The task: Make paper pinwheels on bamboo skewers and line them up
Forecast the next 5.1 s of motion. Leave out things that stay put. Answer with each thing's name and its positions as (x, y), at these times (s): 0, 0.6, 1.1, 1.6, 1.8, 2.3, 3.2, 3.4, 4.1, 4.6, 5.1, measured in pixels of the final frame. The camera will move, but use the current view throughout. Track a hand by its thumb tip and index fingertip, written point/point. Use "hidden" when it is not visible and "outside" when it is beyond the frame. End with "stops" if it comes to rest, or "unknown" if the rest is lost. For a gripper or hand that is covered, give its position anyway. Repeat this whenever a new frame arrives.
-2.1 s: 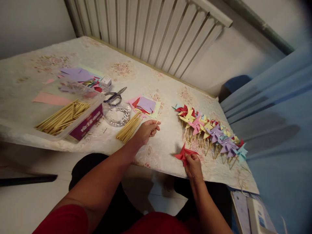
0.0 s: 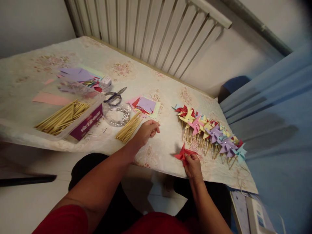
bamboo skewer: hidden (158, 124) (158, 124) (157, 124) (157, 124) (156, 124) (152, 135) (156, 136) (156, 145) hidden hidden
left hand: (159, 125)/(158, 126) (160, 124)/(158, 126) (160, 126)/(158, 125) (160, 126)/(156, 126) (160, 125)/(156, 126) (159, 126)/(154, 127) (159, 126)/(156, 125) (159, 129)/(156, 128) (157, 142)/(156, 146) (158, 130)/(160, 128) (157, 127)/(156, 124)

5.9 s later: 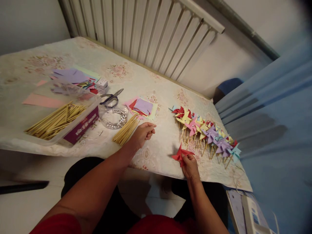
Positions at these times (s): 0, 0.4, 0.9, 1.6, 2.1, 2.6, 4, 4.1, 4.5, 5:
red paper pinwheel: (180, 153) (180, 154) (180, 153) (180, 154) (180, 154) (177, 153) (158, 136) stops
left hand: (155, 127)/(154, 127) (156, 127)/(154, 127) (156, 127)/(155, 127) (157, 127)/(157, 128) (157, 128)/(157, 128) (158, 130)/(160, 128) (161, 133)/(158, 133) stops
right hand: (181, 154)/(184, 156) (181, 154)/(183, 155) (181, 154)/(183, 155) (182, 154)/(184, 156) (182, 154)/(185, 156) (178, 153)/(181, 156) (162, 135)/(160, 135) stops

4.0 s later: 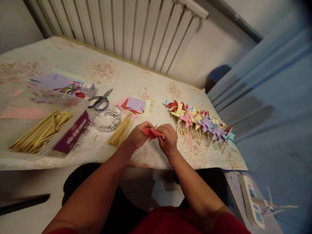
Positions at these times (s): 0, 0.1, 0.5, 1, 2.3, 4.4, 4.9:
red paper pinwheel: (153, 133) (153, 133) (153, 133) (153, 132) (153, 132) (155, 130) (164, 127)
bamboo skewer: (155, 129) (155, 129) (156, 128) (156, 128) (156, 127) hidden (154, 141)
right hand: (157, 132)/(155, 132) (157, 131)/(155, 131) (157, 131)/(156, 132) (158, 131)/(156, 133) (157, 132)/(156, 133) (157, 130)/(159, 129) (165, 127)/(168, 127)

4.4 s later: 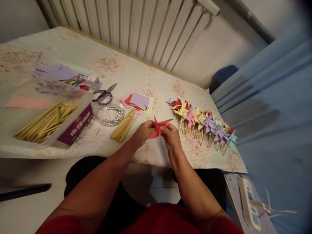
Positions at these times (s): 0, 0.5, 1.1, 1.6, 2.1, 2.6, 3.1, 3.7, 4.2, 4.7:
red paper pinwheel: (158, 127) (167, 125) (162, 115) (163, 116) (163, 116) (162, 116) (160, 112) stops
bamboo skewer: hidden (156, 138) (157, 129) (158, 131) (158, 132) (157, 132) (156, 128) stops
right hand: (160, 127)/(162, 127) (168, 124)/(172, 125) (165, 127)/(165, 131) (160, 124)/(160, 131) (161, 125)/(161, 131) (162, 124)/(161, 131) (159, 135)/(158, 138) (158, 135)/(156, 137) stops

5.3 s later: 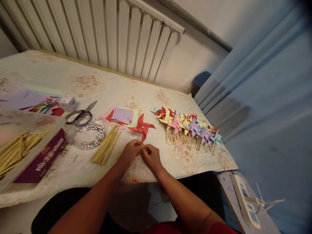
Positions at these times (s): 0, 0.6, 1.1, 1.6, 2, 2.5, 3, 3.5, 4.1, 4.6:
red paper pinwheel: (142, 127) (141, 126) (146, 131) (175, 138) (183, 140) (178, 141) (179, 136) (181, 130) (177, 125) (176, 124)
bamboo skewer: (142, 142) (143, 142) (150, 144) (179, 151) (186, 153) (183, 153) (182, 149) (180, 142) (177, 138) (177, 137)
left hand: (145, 146)/(142, 147) (135, 145)/(136, 147) (137, 145)/(136, 145) (138, 143)/(135, 144) (138, 143)/(135, 144) (138, 143)/(135, 144) stops
right hand: (143, 150)/(143, 153) (145, 148)/(144, 150) (152, 150)/(152, 151) (182, 156)/(181, 158) (189, 157)/(187, 160) (186, 158)/(183, 158) (185, 155)/(181, 156) (183, 148)/(179, 149) (178, 144)/(175, 146) (177, 142)/(173, 144)

